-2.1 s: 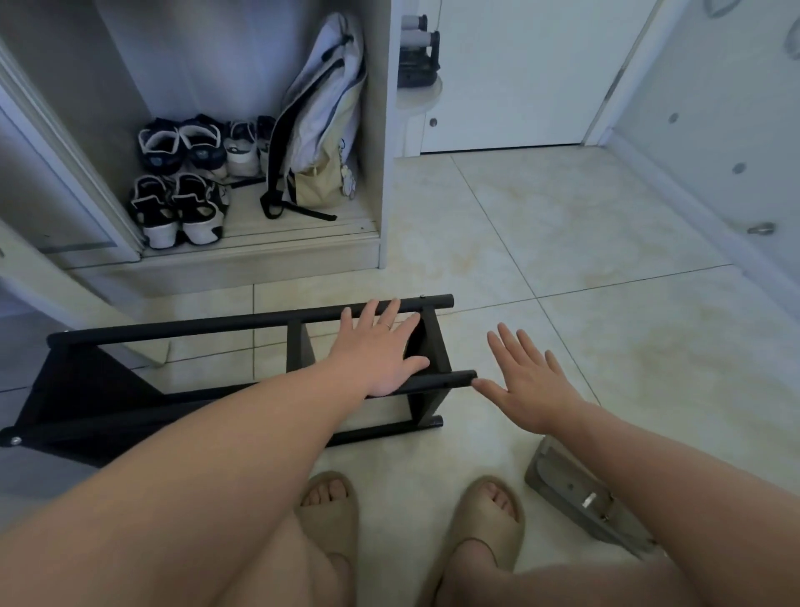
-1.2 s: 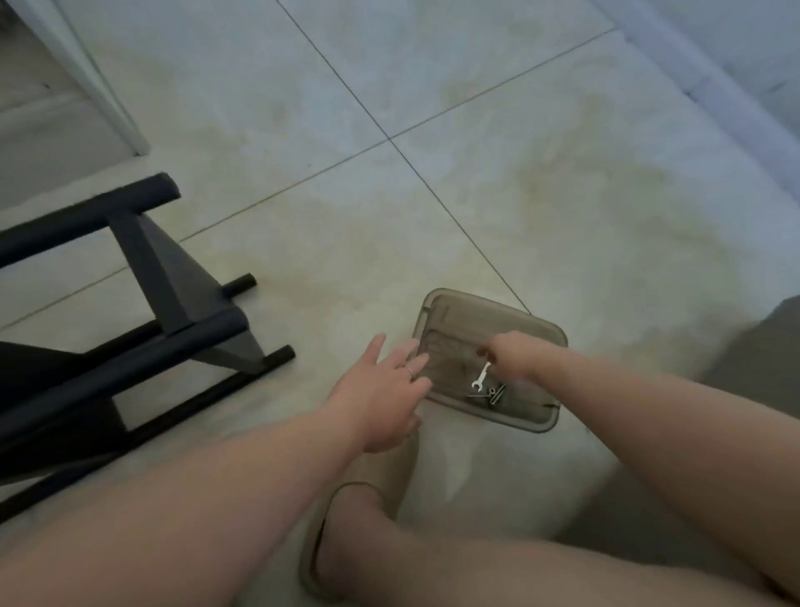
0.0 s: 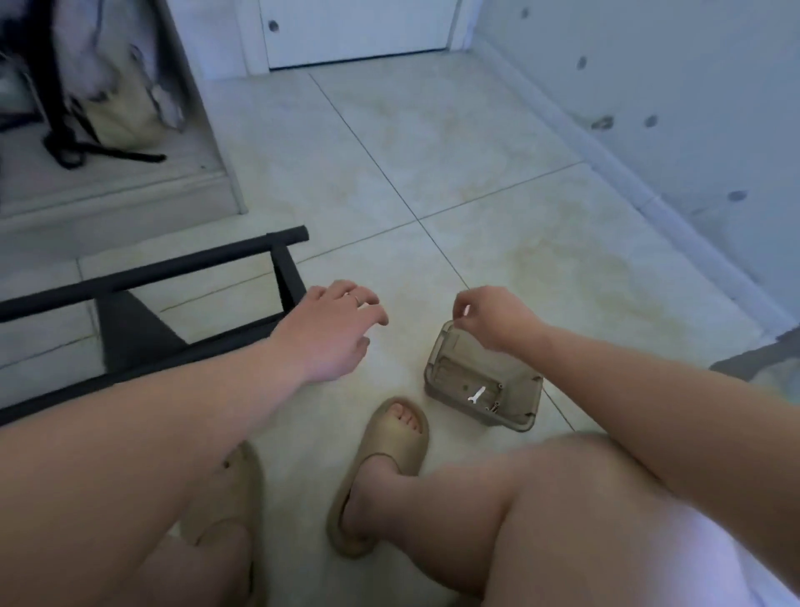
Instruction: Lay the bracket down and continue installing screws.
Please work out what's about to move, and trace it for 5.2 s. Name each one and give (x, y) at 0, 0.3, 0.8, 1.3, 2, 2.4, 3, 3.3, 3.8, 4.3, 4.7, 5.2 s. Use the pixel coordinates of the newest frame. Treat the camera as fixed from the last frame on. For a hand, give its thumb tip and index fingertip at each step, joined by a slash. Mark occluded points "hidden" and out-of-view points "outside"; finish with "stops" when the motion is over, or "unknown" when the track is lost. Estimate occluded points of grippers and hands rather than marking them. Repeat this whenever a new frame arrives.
black metal shelf rack: (138, 335) (138, 335) (138, 335) (149, 316) (150, 316) (156, 316) (157, 315) (159, 316) (146, 361) stops
silver screw: hidden hidden (317, 312) (309, 316) (306, 324) stops
left hand: (364, 335)/(386, 315) (266, 299)/(272, 272) (260, 301)/(254, 317) (303, 295)/(300, 323) (300, 309)/(296, 329) (300, 304)/(296, 329) (303, 299)/(296, 320) (294, 295)/(287, 313) (342, 287)/(328, 254) (455, 372)/(463, 329) (442, 397)/(447, 381) (430, 392)/(435, 387)
right hand: (458, 320)/(457, 322) (342, 299)/(329, 307) (336, 310)/(329, 313) (329, 321)/(324, 318) (324, 322)/(318, 324) (314, 325)/(309, 327) (312, 320)/(310, 322) (304, 313)/(325, 310) (395, 319)/(403, 276) (485, 369)/(487, 334) (489, 401)/(480, 395) (487, 406)/(479, 398)

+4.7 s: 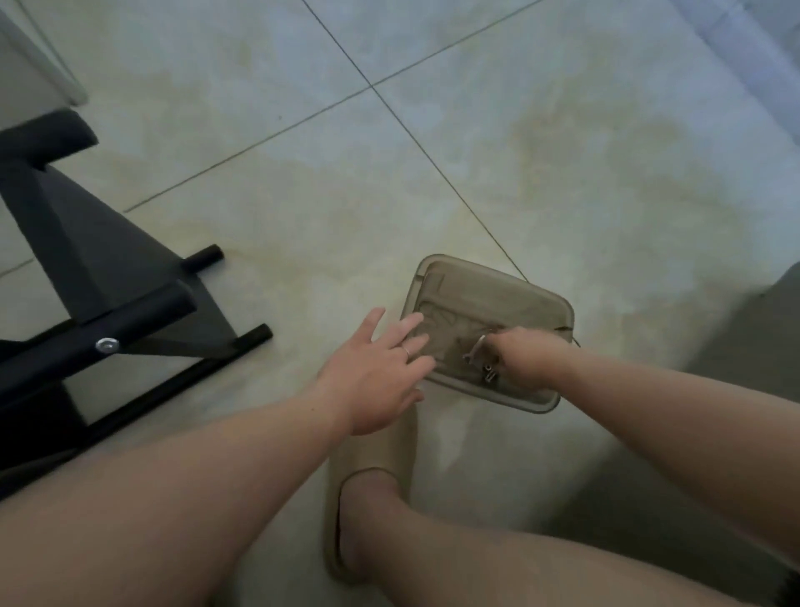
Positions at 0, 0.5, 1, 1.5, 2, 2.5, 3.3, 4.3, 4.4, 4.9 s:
black metal shelf rack: (100, 319) (100, 319) (100, 319) (100, 319) (100, 319) outside outside outside outside outside
silver screw: (108, 345) (108, 345) (108, 345) (108, 345) (108, 345) (99, 363) hidden outside (110, 591) (128, 565)
small metal nut: hidden hidden (498, 283) hidden outside outside hidden hidden hidden hidden
left hand: (425, 386)/(431, 354) (407, 374)/(414, 364) (344, 335)/(350, 301) unknown
right hand: (494, 363)/(480, 352) (490, 364)/(479, 351) (503, 289)/(483, 280) unknown

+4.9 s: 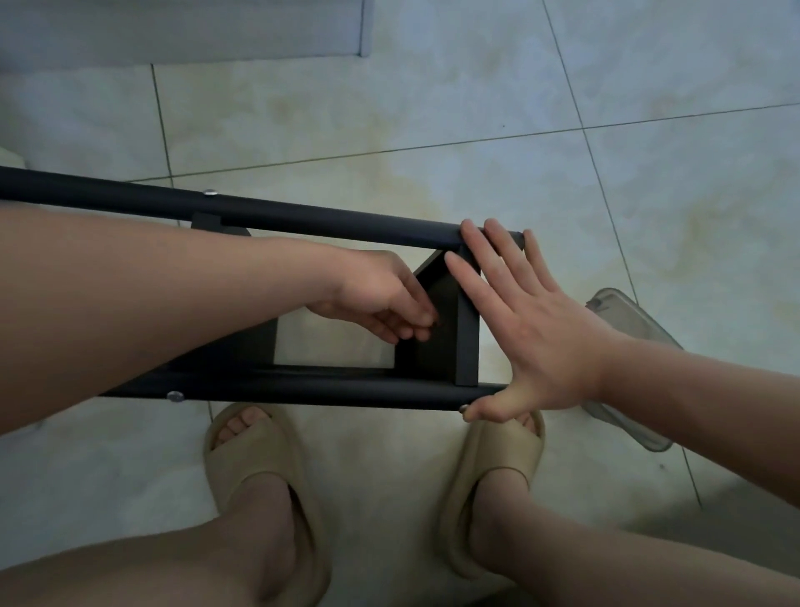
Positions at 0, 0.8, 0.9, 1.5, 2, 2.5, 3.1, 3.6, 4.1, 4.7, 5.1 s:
black metal shelf rack: (244, 350) (245, 355) (244, 356) (258, 365) (259, 363) (260, 377) (257, 408) (257, 403) (261, 392) (256, 396) (254, 396)
left hand: (425, 323)/(433, 326) (437, 356)/(448, 359) (436, 359)/(449, 360) (444, 372)/(458, 377) (444, 373)/(454, 378) stops

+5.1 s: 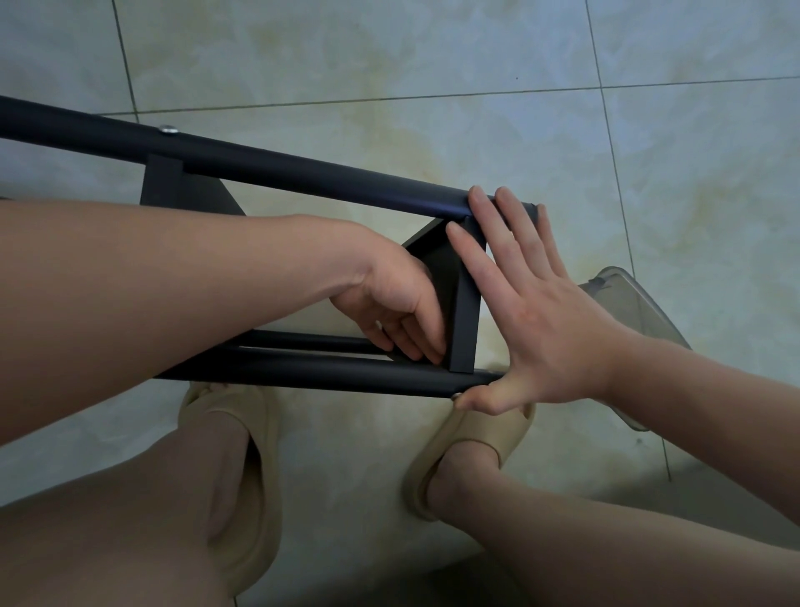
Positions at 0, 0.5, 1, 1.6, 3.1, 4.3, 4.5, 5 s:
black metal shelf rack: (238, 360) (232, 356) (228, 356) (230, 351) (226, 347) stops
silver screw: (456, 397) (451, 394) (447, 393) (444, 390) (436, 385) (437, 378) stops
left hand: (438, 354)/(449, 357) (429, 352)/(438, 359) (433, 346)/(440, 356) (424, 348)/(434, 354) (415, 344)/(426, 351) (419, 337)/(431, 343) stops
right hand: (443, 391)/(456, 224) (437, 388)/(449, 222) (433, 387)/(446, 219) (430, 386)/(444, 218) (423, 379)/(442, 205) (422, 368)/(437, 198) stops

